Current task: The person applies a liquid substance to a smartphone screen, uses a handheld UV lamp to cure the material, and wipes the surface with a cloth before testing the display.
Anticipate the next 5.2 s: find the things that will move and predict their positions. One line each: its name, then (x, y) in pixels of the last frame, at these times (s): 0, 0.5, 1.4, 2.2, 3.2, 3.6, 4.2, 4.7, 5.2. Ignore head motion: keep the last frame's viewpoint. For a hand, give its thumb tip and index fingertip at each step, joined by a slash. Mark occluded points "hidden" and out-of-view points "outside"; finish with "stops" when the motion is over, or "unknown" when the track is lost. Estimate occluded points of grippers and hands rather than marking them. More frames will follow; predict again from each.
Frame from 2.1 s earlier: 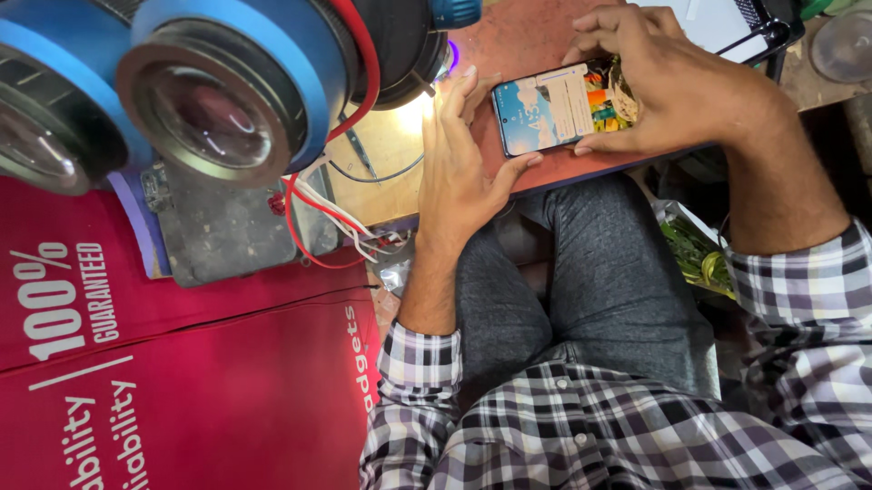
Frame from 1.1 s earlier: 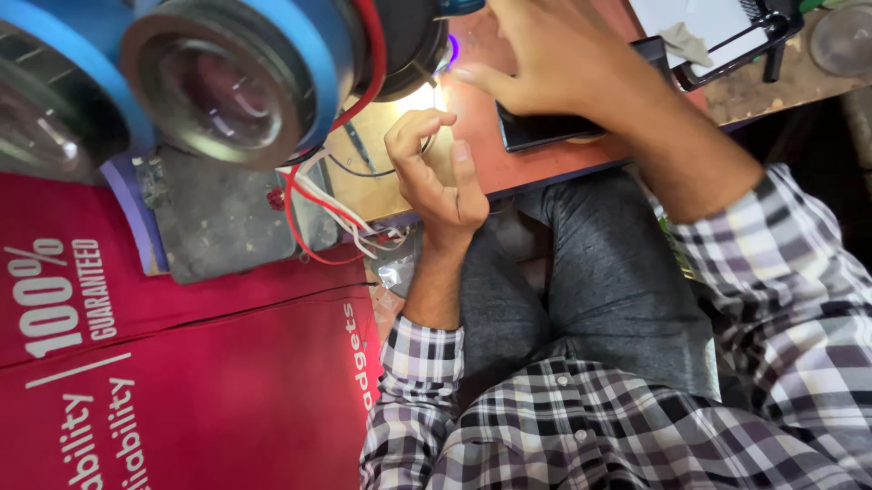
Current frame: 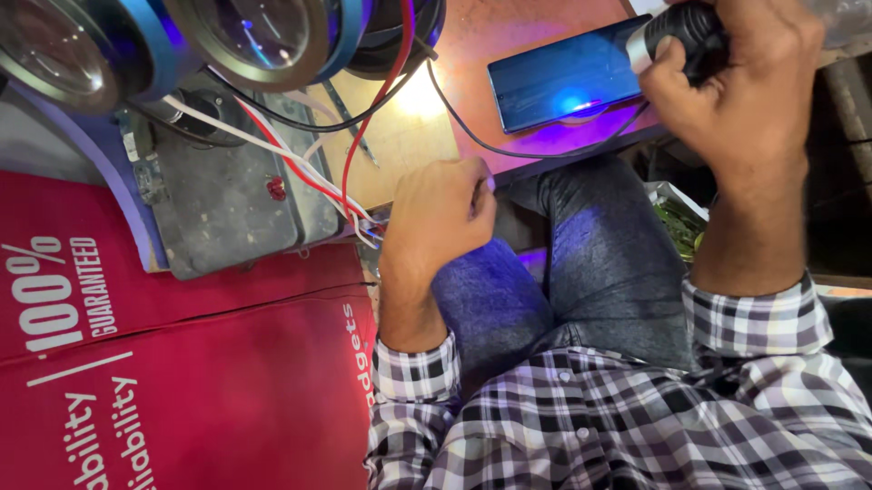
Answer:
black corded UV lamp: (679, 44) (671, 35) (688, 36) (650, 36) (567, 50) (556, 51) (565, 54) stops
small gray wiping cloth: hidden hidden hidden hidden hidden (685, 8) (628, 124) (599, 119) (565, 125)
left hand: (489, 185)/(483, 185) (526, 143)/(473, 67) (547, 123)/(470, 56) (552, 123)/(485, 61) (582, 86)/(557, 25) (583, 82)/(551, 34) (587, 85)/(559, 29) (587, 82)/(565, 36) (586, 84)/(564, 46)
right hand: (676, 55)/(691, 17) (653, 53)/(677, 20) (677, 59)/(707, 23) (629, 66)/(645, 27) (698, 15)/outside (717, 21)/outside (636, 116)/(651, 119) (594, 133)/(602, 110) (562, 147)/(572, 122)

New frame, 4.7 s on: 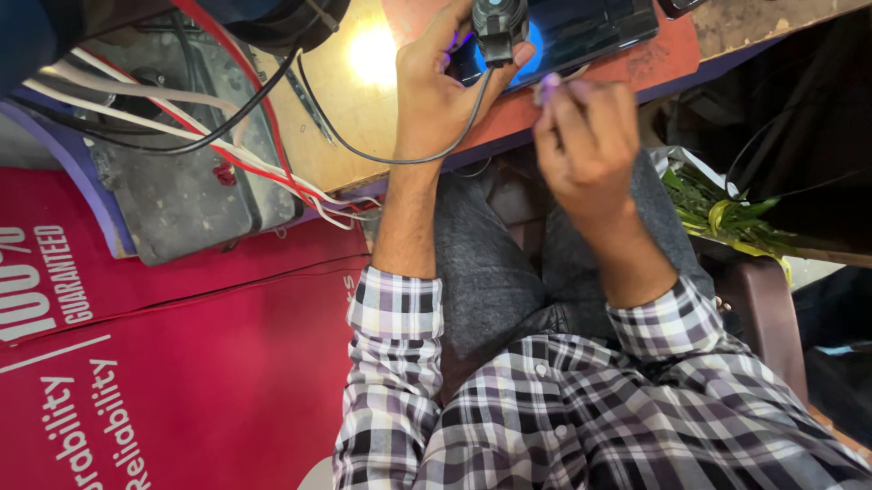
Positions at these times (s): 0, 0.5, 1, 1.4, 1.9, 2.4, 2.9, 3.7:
small gray wiping cloth: (548, 88) (513, 98) (505, 102) (516, 97) (557, 87) (643, 41) (657, 14) hidden
right hand: (545, 105)/(545, 80) (512, 122)/(515, 95) (503, 128)/(507, 97) (508, 128)/(517, 98) (556, 104)/(563, 86) (627, 73)/(635, 41) (680, 37)/(668, 11) outside

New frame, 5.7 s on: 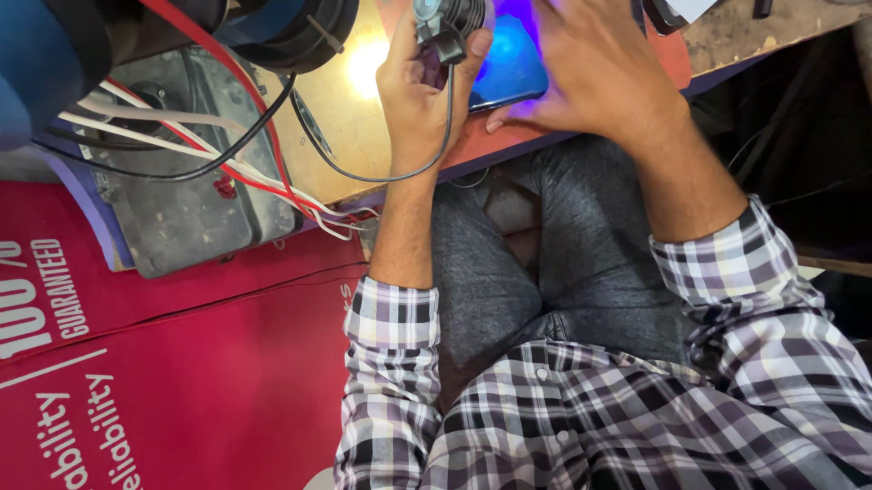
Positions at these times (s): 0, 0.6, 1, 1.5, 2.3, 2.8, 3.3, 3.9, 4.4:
black corded UV lamp: (448, 18) (445, 15) (440, 17) (439, 15) (438, 15) (439, 25) (448, 19) (434, 21) (427, 21)
left hand: (484, 42)/(456, 7) (482, 39)/(452, 4) (475, 34)/outside (472, 34)/outside (472, 34)/outside (472, 44)/(445, 5) (480, 36)/outside (464, 39)/(448, 18) (454, 43)/(442, 28)
right hand: (496, 130)/(514, 0) (494, 133)/outside (489, 129)/(511, 23) (493, 126)/(496, 25) (491, 122)/(519, 7) (486, 146)/(501, 24) (480, 127)/(506, 34) (475, 119)/(486, 22) (477, 122)/(472, 69)

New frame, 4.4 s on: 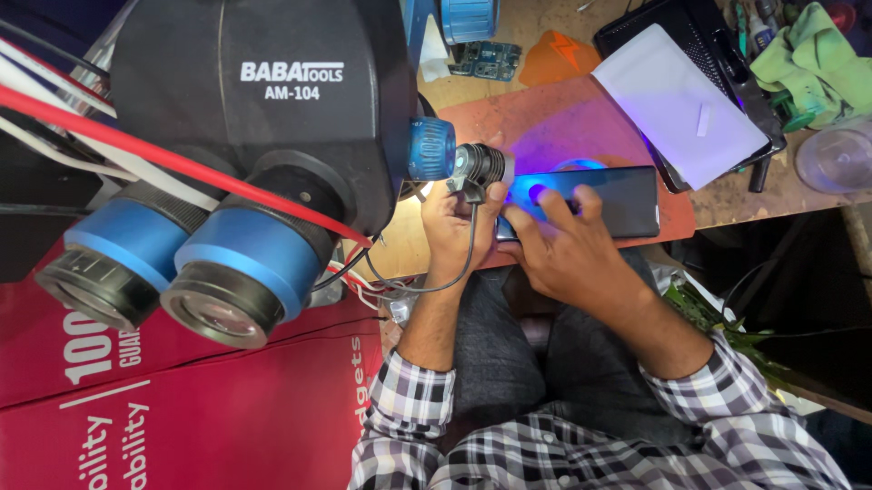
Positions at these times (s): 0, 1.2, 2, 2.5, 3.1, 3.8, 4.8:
black corded UV lamp: (480, 167) (504, 179) (508, 182) (506, 184) (512, 190) stops
small gray wiping cloth: hidden (626, 198) (574, 210) (600, 149) (609, 146) (610, 165) (628, 170)
left hand: (500, 188)/(490, 173) (527, 196)/(509, 162) (533, 203)/(515, 162) (531, 205)/(514, 166) (535, 210)/(519, 173) stops
right hand: (508, 247)/(511, 207) (591, 248)/(620, 220) (555, 273)/(578, 219) (596, 198)/(622, 154) (656, 165)/(630, 148) (635, 200)/(618, 181) (627, 226)/(618, 196)

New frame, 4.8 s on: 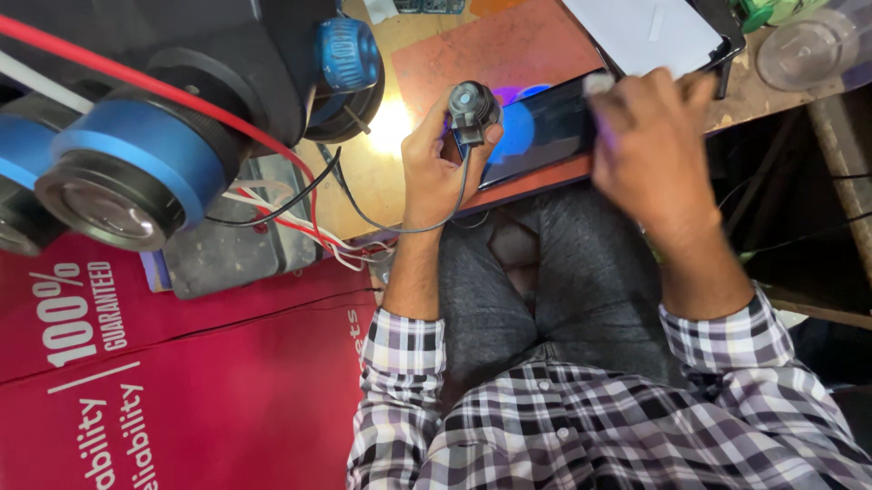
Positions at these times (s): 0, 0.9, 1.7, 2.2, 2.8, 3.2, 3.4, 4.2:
black smartphone: (537, 131) (537, 131) (537, 131) (537, 131) (520, 140) (504, 151) (460, 225) (433, 347)
black corded UV lamp: (473, 108) (474, 110) (481, 117) (508, 130) (594, 120) (618, 138) (656, 151) (627, 350)
small gray wiping cloth: (597, 84) hidden (596, 105) (677, 40) (677, 40) (677, 40) hidden hidden
left hand: (501, 129)/(477, 88) (500, 130)/(476, 88) (509, 139)/(479, 87) (497, 140)/(488, 87) (510, 164)/(464, 161) (468, 158)/(460, 146) (425, 197)/(430, 179) (379, 342)/(445, 306)
right hand: (596, 137)/(583, 105) (552, 160)/(527, 131) (597, 110)/(609, 80) (491, 144)/(509, 99) (587, 120)/(589, 94) (617, 133)/(617, 113) (653, 163)/(659, 135) (600, 371)/(592, 320)

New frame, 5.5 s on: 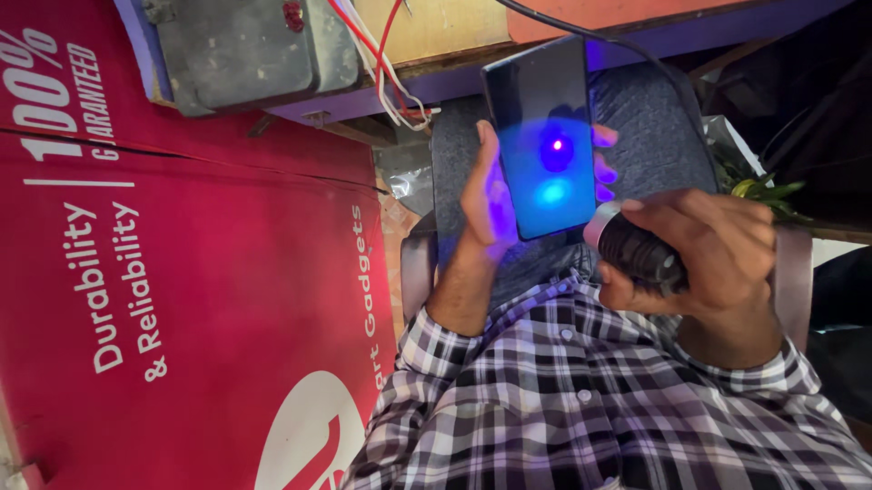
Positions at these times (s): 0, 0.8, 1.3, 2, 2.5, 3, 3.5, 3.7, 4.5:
black smartphone: (541, 137) (526, 133) (510, 117) (495, 111) (500, 112) (500, 110) (502, 113) stops
black corded UV lamp: (635, 248) (608, 230) (627, 242) (631, 228) (623, 230) (642, 211) (651, 210) (663, 215) (661, 213)
left hand: (473, 122)/(586, 136) (461, 139)/(567, 136) (443, 121)/(547, 96) (426, 120)/(528, 81) (430, 118)/(535, 89) (430, 119)/(533, 86) (430, 118)/(534, 89) (437, 121)/(546, 95) (440, 121)/(552, 99)
right hand: (598, 250)/(642, 201) (571, 241)/(624, 185) (590, 258)/(655, 205) (589, 245)/(657, 195) (580, 253)/(675, 217) (606, 247)/(706, 214) (615, 248)/(713, 226) (618, 244)/(722, 228) (614, 241)/(718, 229)

